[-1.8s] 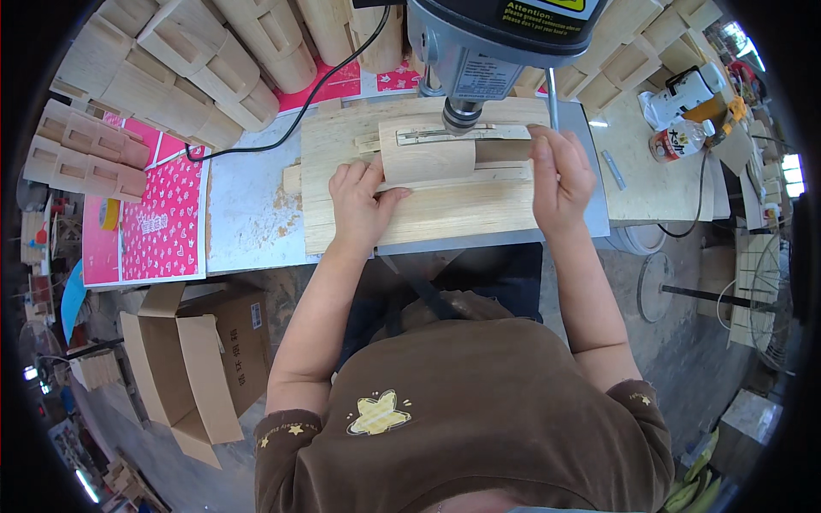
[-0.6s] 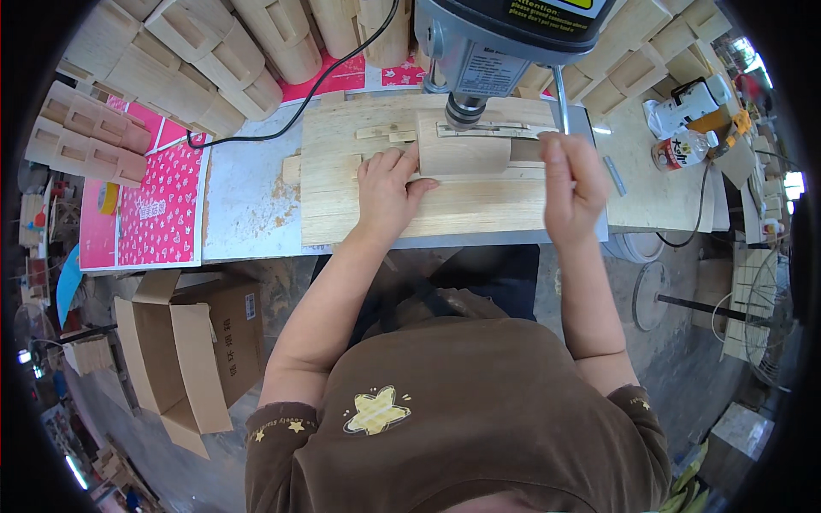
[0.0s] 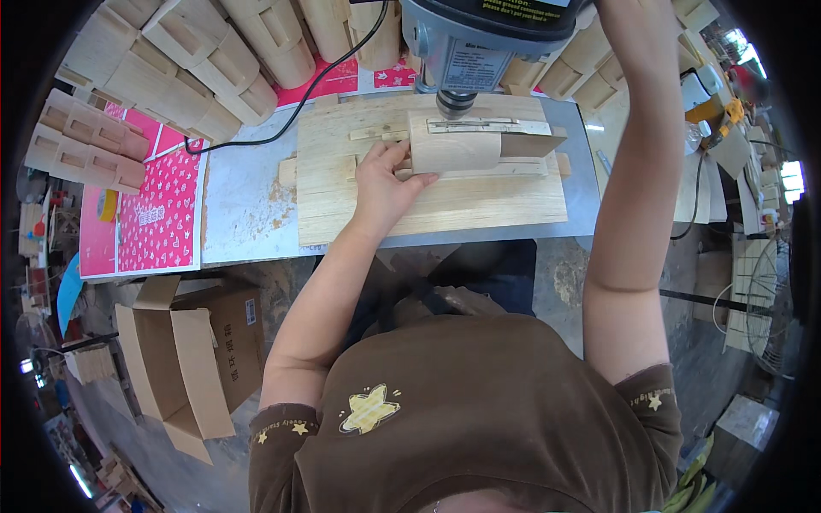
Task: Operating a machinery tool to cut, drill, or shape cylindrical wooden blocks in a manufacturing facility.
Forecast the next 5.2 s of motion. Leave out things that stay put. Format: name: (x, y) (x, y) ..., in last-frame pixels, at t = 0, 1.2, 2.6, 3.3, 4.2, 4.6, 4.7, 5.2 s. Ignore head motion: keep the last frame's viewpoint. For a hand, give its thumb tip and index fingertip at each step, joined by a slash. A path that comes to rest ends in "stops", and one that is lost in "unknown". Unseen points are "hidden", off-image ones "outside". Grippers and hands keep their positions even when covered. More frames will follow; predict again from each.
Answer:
grooved cylindrical wooden block: (454, 144) (351, 188) (428, 143) (424, 145) (461, 142) (456, 143) stops
wooden drilling jig with guide arm: (516, 146) (484, 176) (486, 145) (487, 147) (522, 147) (516, 145) stops
metal drill press feed lever: (586, 9) hidden hidden (595, 23) (574, 54) (564, 69) (562, 77) (566, 71)
left hand: (433, 180)/(419, 144) (317, 167)/(326, 186) (408, 186)/(383, 144) (397, 188)/(382, 151) (422, 182)/(412, 146) stops
right hand: outside (509, 168)/(515, 145) (488, 145)/(490, 112) outside outside (602, 71)/(589, 75) (585, 112)/(574, 111) (597, 74)/(585, 71)

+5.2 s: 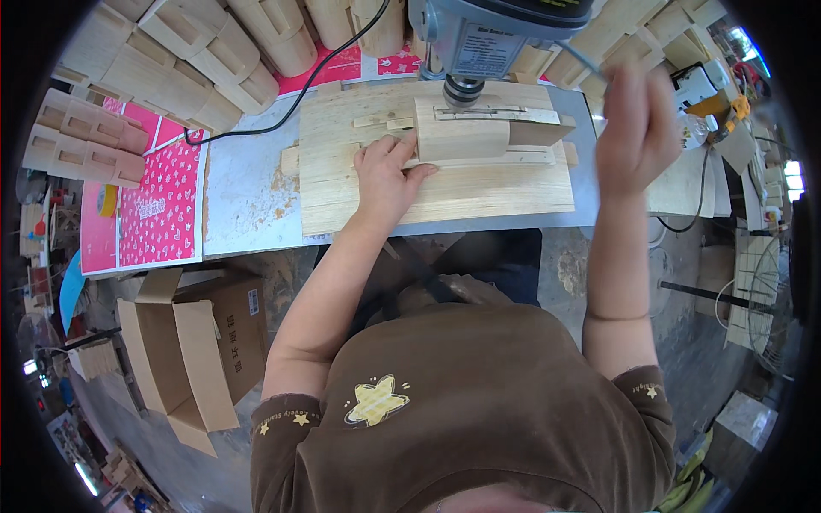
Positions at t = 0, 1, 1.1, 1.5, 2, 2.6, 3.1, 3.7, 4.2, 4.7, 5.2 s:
grooved cylindrical wooden block: (462, 131) (340, 161) (350, 169) (431, 165) (457, 125) (434, 129) (430, 131) (440, 130) (464, 129) stops
wooden drilling jig with guide arm: (523, 135) (496, 145) (485, 155) (496, 167) (513, 133) (498, 134) (496, 134) (505, 135) (526, 135) stops
metal drill press feed lever: (581, 59) hidden hidden hidden hidden outside (571, 65) (605, 33) (597, 44) (564, 82) hidden
left hand: (432, 171)/(420, 133) (325, 179)/(313, 175) (318, 161)/(315, 177) (397, 148)/(395, 171) (436, 181)/(411, 132) (408, 175)/(393, 135) (405, 176)/(391, 139) (416, 174)/(402, 136) (432, 169)/(420, 133) (437, 168)/(424, 135) (452, 165)/(433, 135)
right hand: (613, 64)/(600, 60) (529, 146)/(535, 124) (523, 152)/(529, 130) (513, 166)/(520, 143) (518, 132)/(523, 106) outside (592, 102)/(581, 96) (638, 6)/outside (632, 25)/(607, 28) (564, 123)/(554, 113) outside

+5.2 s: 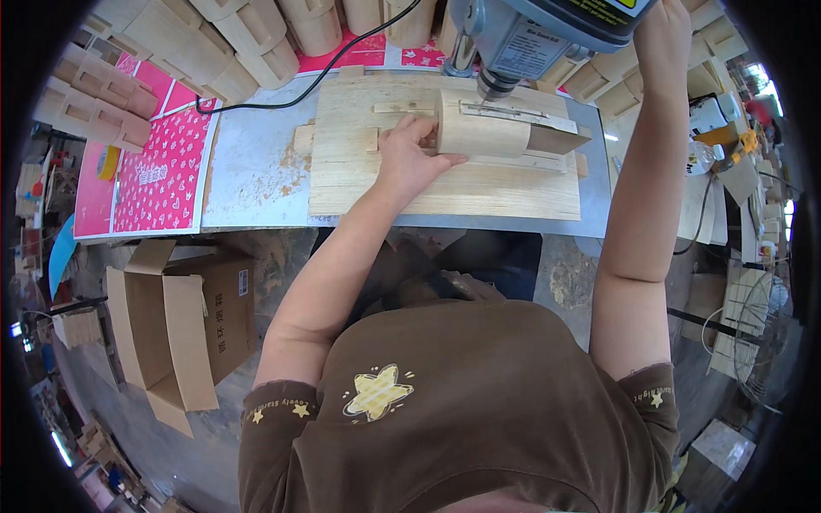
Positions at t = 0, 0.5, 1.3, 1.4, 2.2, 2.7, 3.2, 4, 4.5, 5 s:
grooved cylindrical wooden block: (484, 126) (402, 143) (306, 144) (240, 152) (122, 180) (113, 163) stops
grooved cylindrical wooden block: (209, 5) (209, 5) (209, 5) (209, 5) (209, 5) (209, 5) outside (303, 97) (382, 173) (388, 185)
wooden drilling jig with guide arm: (541, 140) (507, 148) (496, 170) (496, 166) (512, 167) (513, 173) (495, 165) (488, 163) (489, 160) (487, 178)
left hand: (462, 162)/(447, 131) (382, 175)/(368, 159) (287, 161)/(269, 155) (240, 169)/(212, 162) (125, 176)/(111, 181) (108, 168)/(95, 178) (238, 2)/(189, 5) (328, 137)/(258, 77) (396, 169)/(362, 123) (381, 214)/(378, 139)
right hand: outside (542, 142)/(543, 125) (533, 168)/(538, 145) (536, 167)/(541, 144) (557, 177)/(562, 154) (558, 182)/(563, 158) (537, 176)/(543, 149) (522, 170)/(528, 146) (524, 162)/(529, 138) (521, 172)/(523, 146)

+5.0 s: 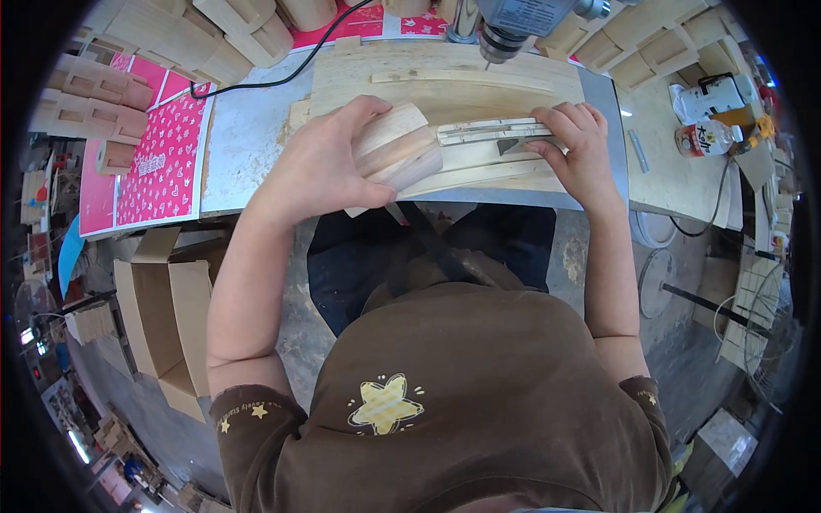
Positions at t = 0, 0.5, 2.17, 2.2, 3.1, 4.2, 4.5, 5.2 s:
grooved cylindrical wooden block: (389, 156) (396, 171) (451, 95) (452, 95) (447, 96) (486, 95) (484, 93) (479, 97)
wooden drilling jig with guide arm: (498, 149) (502, 152) (519, 104) (521, 104) (518, 105) (547, 107) (548, 108) (543, 112)
left hand: (383, 188)/(378, 108) (387, 203)/(410, 129) (422, 137)/(410, 94) (422, 137)/(410, 93) (420, 135)/(409, 92) (453, 133)/(441, 91) (452, 134)/(440, 90) (449, 126)/(434, 100)

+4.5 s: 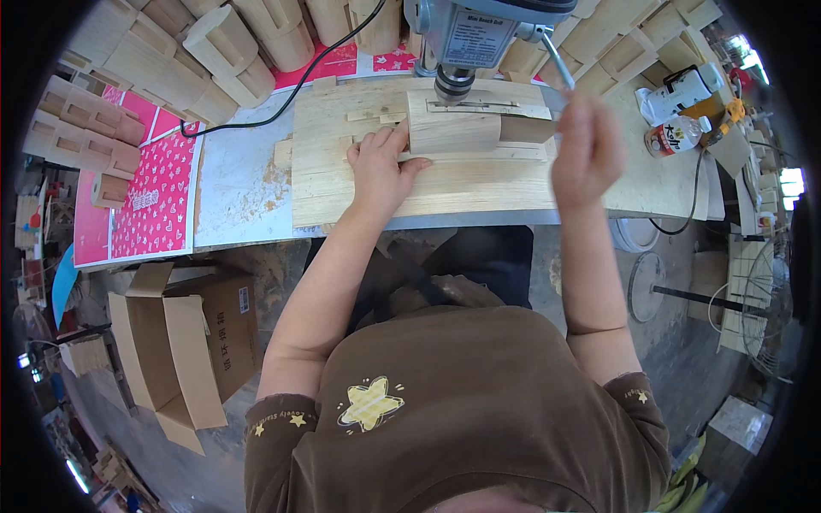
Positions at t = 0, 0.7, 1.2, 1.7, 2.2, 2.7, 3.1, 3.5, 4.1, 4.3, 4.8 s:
grooved cylindrical wooden block: (453, 122) (448, 127) (345, 179) (369, 185) (451, 138) (426, 122) (426, 124) (425, 125) (421, 127) (452, 125) (456, 125)
wooden drilling jig with guide arm: (514, 130) (508, 134) (491, 174) (474, 180) (512, 147) (490, 129) (490, 131) (489, 132) (486, 132) (516, 130) (518, 131)
left hand: (425, 164)/(411, 123) (421, 157)/(406, 133) (324, 211)/(307, 196) (340, 167)/(337, 190) (424, 187)/(399, 143) (400, 169)/(386, 128) unknown
right hand: (573, 95)/(562, 89) (514, 124)/(514, 105) (541, 171)/(542, 150) (523, 177)/(524, 152) (523, 148)/(528, 121) (512, 111)/(522, 81) outside (582, 90)/(576, 95) (585, 76)/(580, 83) outside (594, 70)/(580, 74)

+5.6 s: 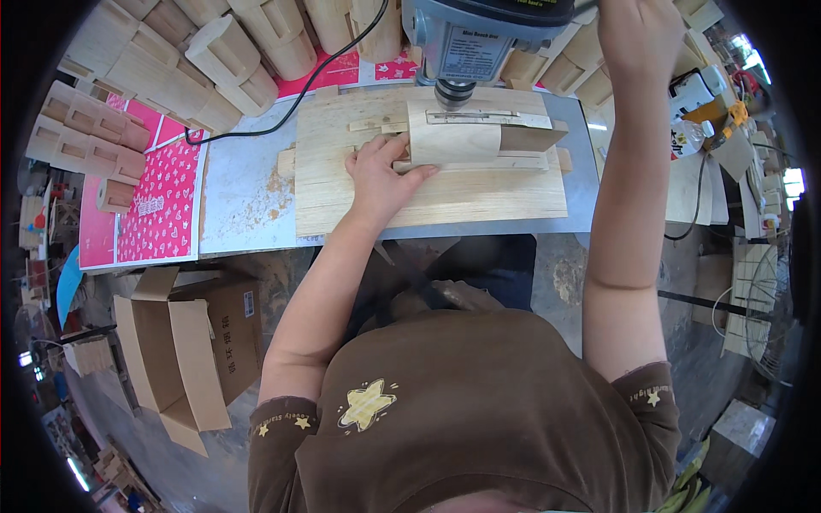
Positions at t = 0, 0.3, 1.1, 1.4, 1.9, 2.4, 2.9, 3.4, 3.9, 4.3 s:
grooved cylindrical wooden block: (453, 135) (451, 134) (351, 180) (375, 170) (397, 160) (455, 146) (426, 135) (424, 136) (421, 135) (417, 137)
wooden drilling jig with guide arm: (514, 140) (511, 138) (478, 165) (479, 167) (481, 166) (514, 153) (487, 140) stops
metal drill press feed lever: (585, 8) hidden hidden hidden hidden hidden hidden (593, 7) (544, 80) (572, 51)
left hand: (428, 173)/(412, 138) (435, 171)/(415, 142) (320, 161)/(323, 184) (347, 152)/(346, 179) (370, 146)/(364, 170) (433, 184)/(405, 146) (400, 179)/(385, 140) stops
right hand: outside (552, 6)/outside (516, 160)/(523, 135) (515, 164)/(523, 139) (515, 167)/(523, 144) (518, 153)/(527, 129) (547, 94)/(557, 75) outside (530, 124)/(525, 112) (609, 42)/(594, 47)

